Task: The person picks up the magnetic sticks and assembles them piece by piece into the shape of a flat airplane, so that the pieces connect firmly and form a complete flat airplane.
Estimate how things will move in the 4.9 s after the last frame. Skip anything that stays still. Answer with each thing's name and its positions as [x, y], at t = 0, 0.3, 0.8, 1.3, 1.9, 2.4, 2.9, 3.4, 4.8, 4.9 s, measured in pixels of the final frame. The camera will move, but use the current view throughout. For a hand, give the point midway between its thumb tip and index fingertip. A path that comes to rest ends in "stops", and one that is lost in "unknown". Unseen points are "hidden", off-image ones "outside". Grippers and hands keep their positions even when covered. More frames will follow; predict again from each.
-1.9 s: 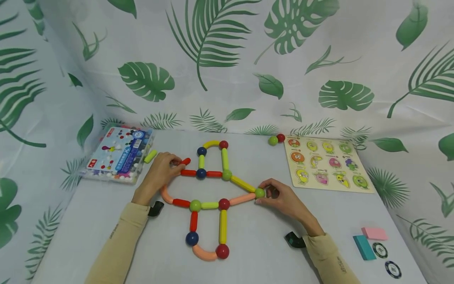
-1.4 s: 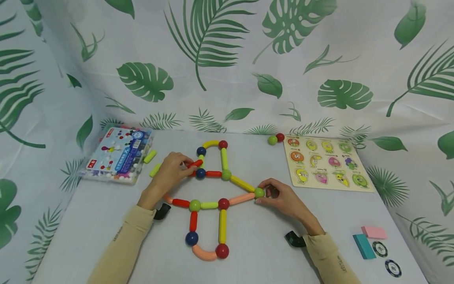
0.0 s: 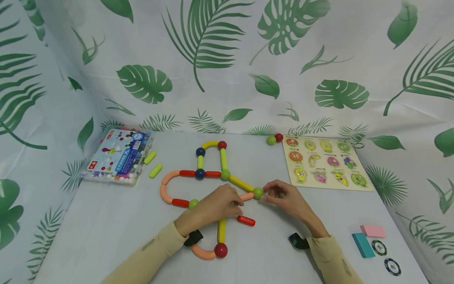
short red magnetic stick: [246, 221] [246, 221] [246, 219] [249, 218] [273, 189] [269, 189] stops
short lime green magnetic stick: [156, 170] [156, 170] [156, 170] [156, 170] [156, 170] [156, 170] [156, 170] [158, 167] [243, 214] [242, 218]
left hand: [249, 210] [225, 198] [218, 203] [218, 206] [217, 206] [217, 206] [216, 201] [170, 165] [253, 216] [252, 220]
right hand: [271, 194] [267, 201] [254, 220] [258, 218] [282, 190] [278, 188] stops

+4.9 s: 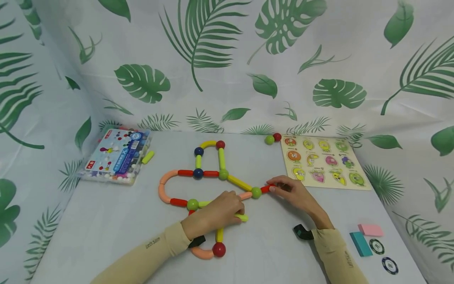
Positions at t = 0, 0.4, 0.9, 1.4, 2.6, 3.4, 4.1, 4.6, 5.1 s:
short lime green magnetic stick: [240, 217] [239, 219] [239, 219] [239, 218] [267, 202] [260, 198] stops
left hand: [250, 219] [247, 212] [214, 201] [214, 205] [213, 205] [207, 202] stops
right hand: [277, 186] [278, 185] [265, 199] [248, 219] [276, 203] [269, 200] [287, 173] [282, 140] [275, 141]

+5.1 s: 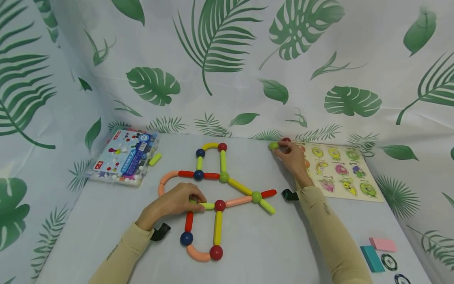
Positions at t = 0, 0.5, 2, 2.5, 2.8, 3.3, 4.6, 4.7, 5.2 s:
green magnetic ball: [274, 147] [273, 147] [281, 191] stops
red magnetic ball: [286, 141] [286, 141] [286, 141] [286, 141] [286, 141] [286, 143] [288, 209] [284, 215] [279, 217]
right hand: [284, 147] [280, 147] [288, 191] [297, 173] [301, 148] [293, 141] [296, 208] [293, 214] [286, 217]

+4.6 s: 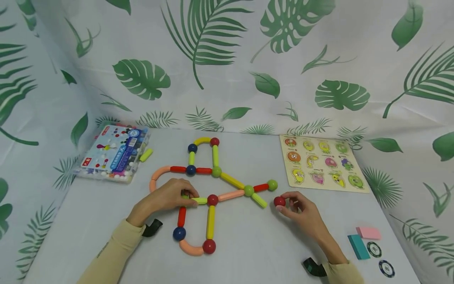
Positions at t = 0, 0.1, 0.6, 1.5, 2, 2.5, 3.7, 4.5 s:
short lime green magnetic stick: [146, 155] [146, 155] [146, 155] [146, 155] [148, 152] [153, 159] [231, 220] [229, 220]
red magnetic ball: [279, 202] [276, 208] [271, 210] stops
left hand: [205, 202] [205, 202] [205, 202] [163, 151] [159, 153] [163, 159] [242, 219] [215, 202]
right hand: [287, 201] [285, 207] [278, 210] [283, 203] [289, 194] [289, 193] [287, 194] [249, 216]

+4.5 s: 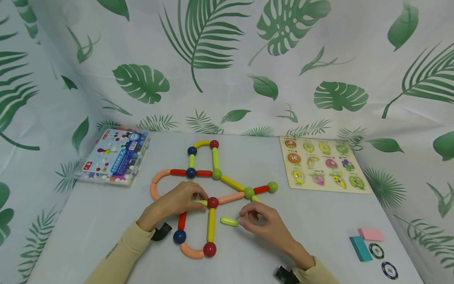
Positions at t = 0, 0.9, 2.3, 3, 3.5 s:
short lime green magnetic stick: [229, 222] [241, 211] [275, 198] [275, 198] hidden
right hand: [248, 218] [247, 211] [282, 196] [281, 203] unknown

